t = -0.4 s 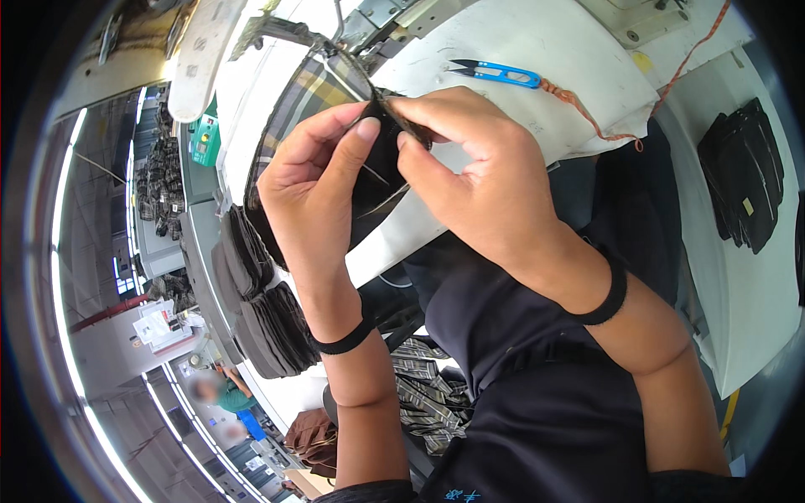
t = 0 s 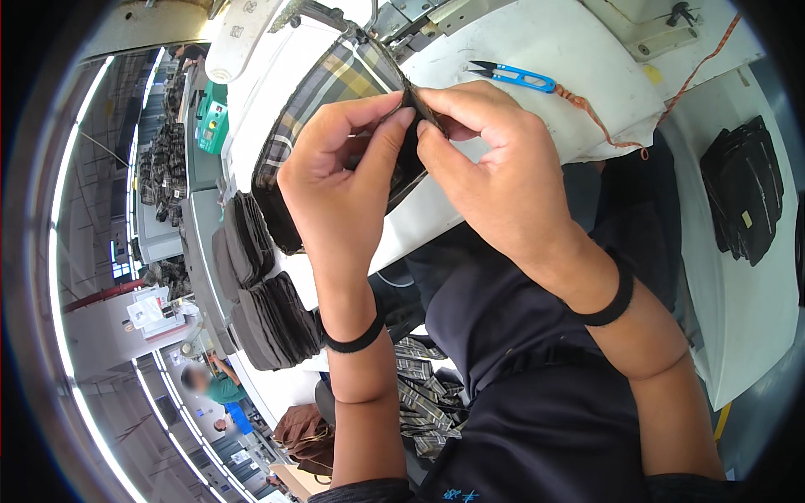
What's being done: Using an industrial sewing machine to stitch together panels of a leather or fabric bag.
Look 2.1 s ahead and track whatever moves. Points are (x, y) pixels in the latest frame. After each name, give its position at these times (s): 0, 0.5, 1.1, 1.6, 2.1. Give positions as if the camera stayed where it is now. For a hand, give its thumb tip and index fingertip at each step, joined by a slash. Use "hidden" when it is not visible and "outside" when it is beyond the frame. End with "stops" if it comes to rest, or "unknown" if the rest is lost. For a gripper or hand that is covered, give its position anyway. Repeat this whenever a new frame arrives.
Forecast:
dark plaid fabric bag with white label: (314, 107) (306, 153) (275, 142) (246, 144) (230, 141)
left hand: (399, 118)/(393, 96) (407, 137)/(411, 109) (380, 92)/(385, 76) (368, 79)/(370, 65) (309, 65)/(305, 50)
right hand: (430, 131)/(420, 94) (437, 134)/(419, 101) (413, 102)/(394, 74) (391, 80)/(390, 75) (383, 73)/(387, 68)

